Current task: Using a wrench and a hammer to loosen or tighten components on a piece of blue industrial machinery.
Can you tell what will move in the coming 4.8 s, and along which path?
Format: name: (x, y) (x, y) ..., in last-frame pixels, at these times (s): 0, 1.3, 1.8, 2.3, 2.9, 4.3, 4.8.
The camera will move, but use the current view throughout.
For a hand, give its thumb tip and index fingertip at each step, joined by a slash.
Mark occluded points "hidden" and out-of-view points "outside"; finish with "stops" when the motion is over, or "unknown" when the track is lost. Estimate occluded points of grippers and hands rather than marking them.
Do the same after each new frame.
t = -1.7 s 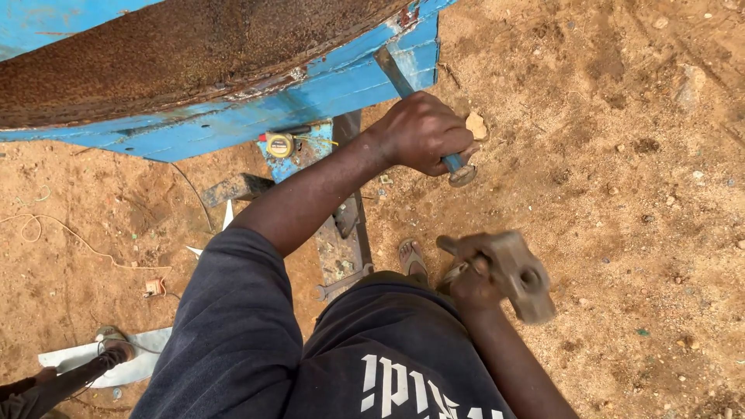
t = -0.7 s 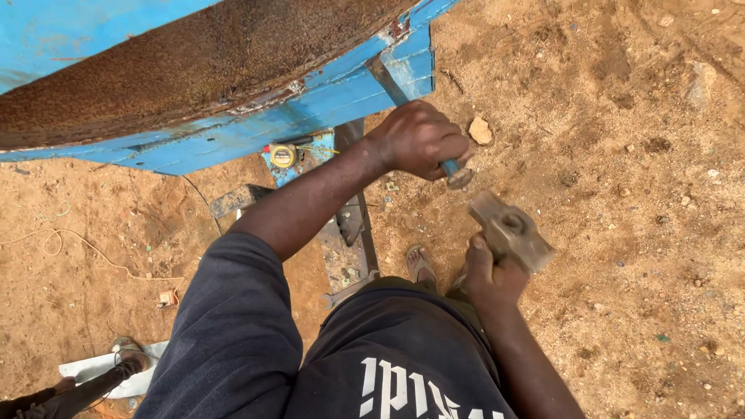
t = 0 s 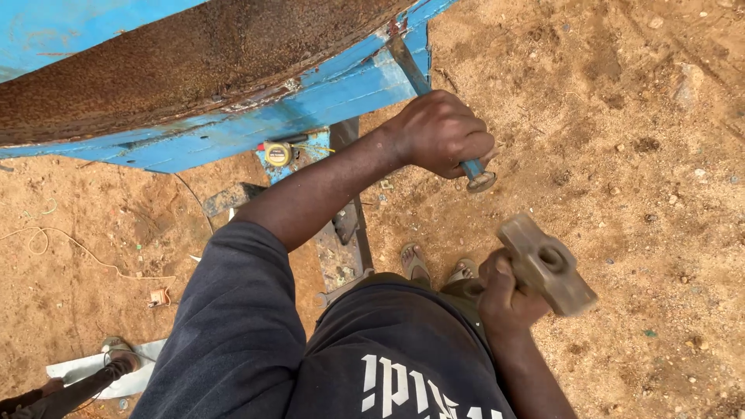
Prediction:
blue steel chisel: (438, 112) (423, 120) (393, 229) (426, 268) (283, 251) (292, 174) (294, 173)
metal-handled sledge hammer: (539, 268) (513, 248) (513, 259) (571, 249) (473, 255) (367, 243) (388, 280)
left hand: (476, 138)/(470, 148) (460, 147)/(452, 154) (420, 244)/(420, 245) (443, 277)/(433, 259) (298, 251)/(295, 253) (319, 196)/(321, 190) (321, 192)/(325, 186)
right hand: (503, 257)/(508, 252) (483, 249)/(502, 231) (501, 260)/(495, 252) (558, 251)/(553, 252) (465, 264)/(462, 260) (355, 257)/(355, 238) (372, 270)/(369, 264)

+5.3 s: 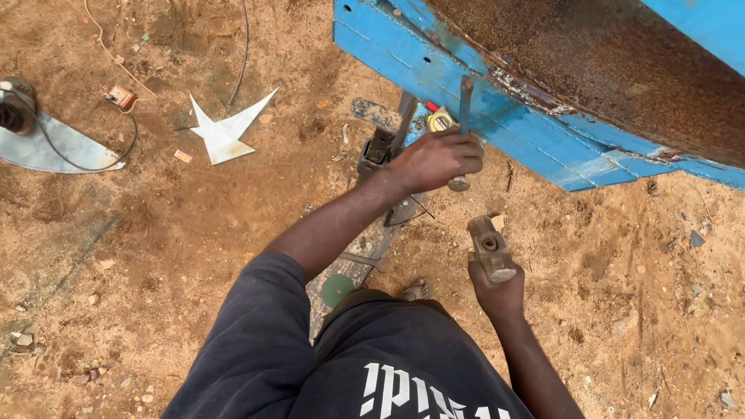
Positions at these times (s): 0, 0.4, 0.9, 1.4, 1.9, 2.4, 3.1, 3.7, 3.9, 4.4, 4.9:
blue steel chisel: (464, 128) (480, 142) (483, 140) (483, 142) (489, 146) (489, 146) (490, 143) (489, 142) (487, 142) (494, 152) (507, 155)
metal-handled sledge hammer: (491, 251) (493, 276) (495, 275) (489, 244) (490, 270) (495, 280) (483, 251) (479, 256) (477, 274) (476, 258) (496, 273)
left hand: (463, 168)/(477, 167) (480, 178)/(489, 181) (488, 176)/(499, 176) (498, 171)/(508, 172) (503, 171)/(514, 175) (504, 173)/(514, 175) (503, 174)/(512, 175) (504, 174)/(513, 173) (502, 170)/(510, 169) (503, 182)/(515, 184) (517, 187)/(528, 189)
right hand: (471, 260)/(477, 255) (475, 285)/(477, 287) (474, 286)/(480, 282) (474, 250)/(487, 242) (471, 269)/(483, 256) (475, 274)/(485, 270) (473, 258)/(487, 247) (468, 262)/(482, 251) (471, 248)/(483, 245) (467, 272)/(485, 252) (478, 278)/(493, 268)

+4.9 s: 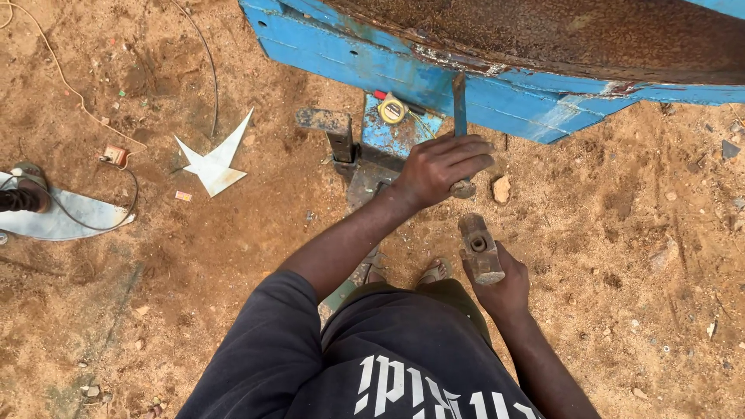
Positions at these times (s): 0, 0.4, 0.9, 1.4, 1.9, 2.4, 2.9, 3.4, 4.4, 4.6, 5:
blue steel chisel: (461, 129) (463, 130) (451, 128) (401, 190) (305, 267) (267, 160) (291, 155) (292, 147) (281, 148) (287, 149) (277, 147)
metal-handled sledge hammer: (481, 250) (483, 271) (479, 232) (486, 295) (444, 266) (443, 257) (418, 231) (394, 254) (323, 336) (315, 228) (327, 283)
left hand: (478, 160)/(490, 159) (484, 160)/(494, 160) (473, 159)/(482, 158) (417, 227)/(424, 219) (320, 259)/(320, 250) (259, 172)/(262, 168) (307, 162)/(298, 156) (308, 154)/(301, 153) (302, 156)/(294, 154) (305, 150)/(297, 149) (293, 150)/(290, 153)
right hand: (463, 259)/(477, 246) (460, 264)/(474, 259) (458, 242)/(472, 233) (462, 291)/(476, 281) (433, 286)/(444, 271) (447, 276)/(445, 253) (417, 258)/(418, 236) (404, 272)/(393, 248) (331, 348)/(317, 303) (326, 255)/(345, 217) (335, 306)/(341, 266)

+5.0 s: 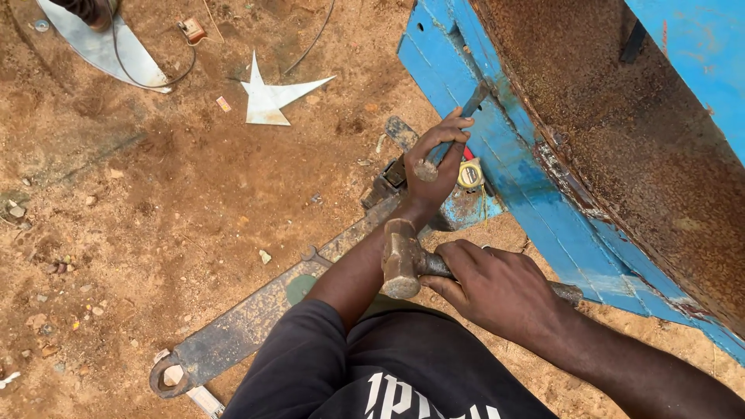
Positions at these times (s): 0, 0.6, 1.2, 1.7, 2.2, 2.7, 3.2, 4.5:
blue steel chisel: (456, 128) (464, 127) (462, 126) (450, 137) (455, 117) (435, 149) (407, 143) (474, 131)
metal-handled sledge hammer: (428, 264) (417, 284) (420, 279) (464, 237) (451, 252) (485, 203) (465, 273) (403, 280)
left hand: (464, 139)/(466, 140) (471, 141)/(471, 141) (469, 138)/(474, 138) (458, 151)/(462, 146) (456, 131)/(461, 134) (451, 150)/(452, 140) (411, 157)/(407, 151) (474, 154)/(473, 147)
right hand: (428, 288)/(447, 259) (421, 296)/(441, 252) (425, 313)/(440, 264) (470, 262)/(484, 250) (455, 280)/(465, 255) (484, 222)/(498, 214) (462, 291)/(466, 294) (403, 281)/(428, 259)

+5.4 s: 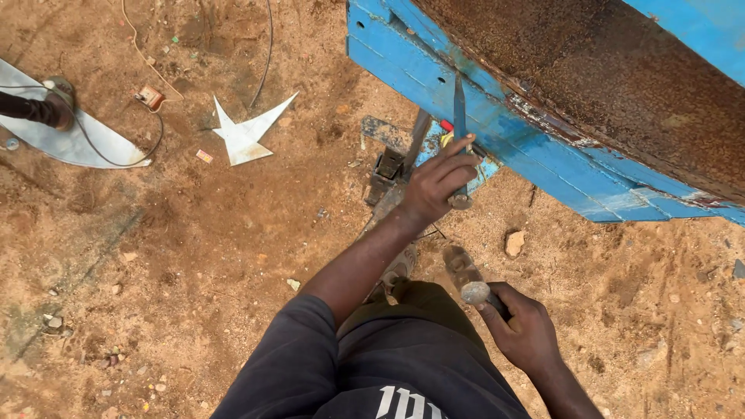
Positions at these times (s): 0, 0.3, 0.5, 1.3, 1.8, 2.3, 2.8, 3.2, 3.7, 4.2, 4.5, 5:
blue steel chisel: (460, 135) (472, 143) (478, 141) (464, 140) (462, 137) (462, 137) (458, 133) (464, 135) (469, 133) (468, 206) (446, 265) (468, 274)
metal-handled sledge hammer: (477, 289) (484, 282) (485, 282) (488, 293) (470, 309) (471, 279) (467, 267) (470, 271) (487, 272) (486, 313) (487, 329) (485, 281)
left hand: (470, 172)/(470, 174) (478, 190)/(483, 189) (478, 188)/(482, 187) (466, 195)/(465, 194) (453, 193)/(455, 189) (455, 188)/(460, 186) (454, 184)/(458, 183) (462, 186)/(464, 184) (468, 182)/(473, 177) (465, 230)/(480, 235) (440, 296)/(458, 287) (471, 301)/(467, 301)
right hand: (478, 305)/(482, 293) (480, 298)/(481, 296) (480, 288)/(473, 302) (489, 285)/(481, 297) (481, 279)/(477, 290) (484, 261)/(477, 257) (484, 251)/(479, 251) (491, 257)/(479, 256) (495, 255)/(493, 265) (489, 293)/(487, 304) (487, 310)/(486, 319) (479, 273)/(481, 282)

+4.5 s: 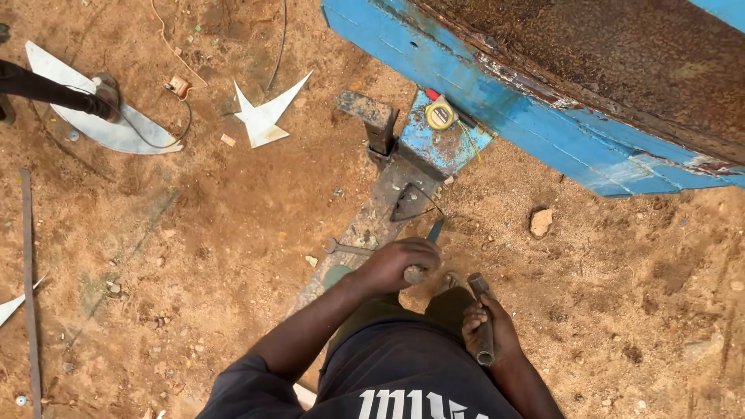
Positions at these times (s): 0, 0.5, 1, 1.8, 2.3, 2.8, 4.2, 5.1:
blue steel chisel: (426, 247) (464, 257) (447, 253) (467, 144) (449, 108) (447, 101) (428, 73) (447, 87)
metal-handled sledge hammer: (483, 314) (504, 265) (514, 250) (535, 217) (606, 248) (534, 231) (461, 137) (461, 240)
left hand: (421, 279)/(437, 269) (467, 285)/(463, 285) (451, 279)/(447, 276) (485, 159)/(482, 159) (454, 128)/(458, 129) (449, 125)/(450, 126) (427, 96)/(425, 98) (450, 102)/(444, 104)
right hand: (484, 294)/(482, 304) (498, 257)/(500, 266) (448, 231)/(443, 230) (534, 211)/(529, 187) (656, 239)/(639, 247) (514, 237)/(519, 220) (461, 158)/(472, 154) (455, 220)/(464, 216)

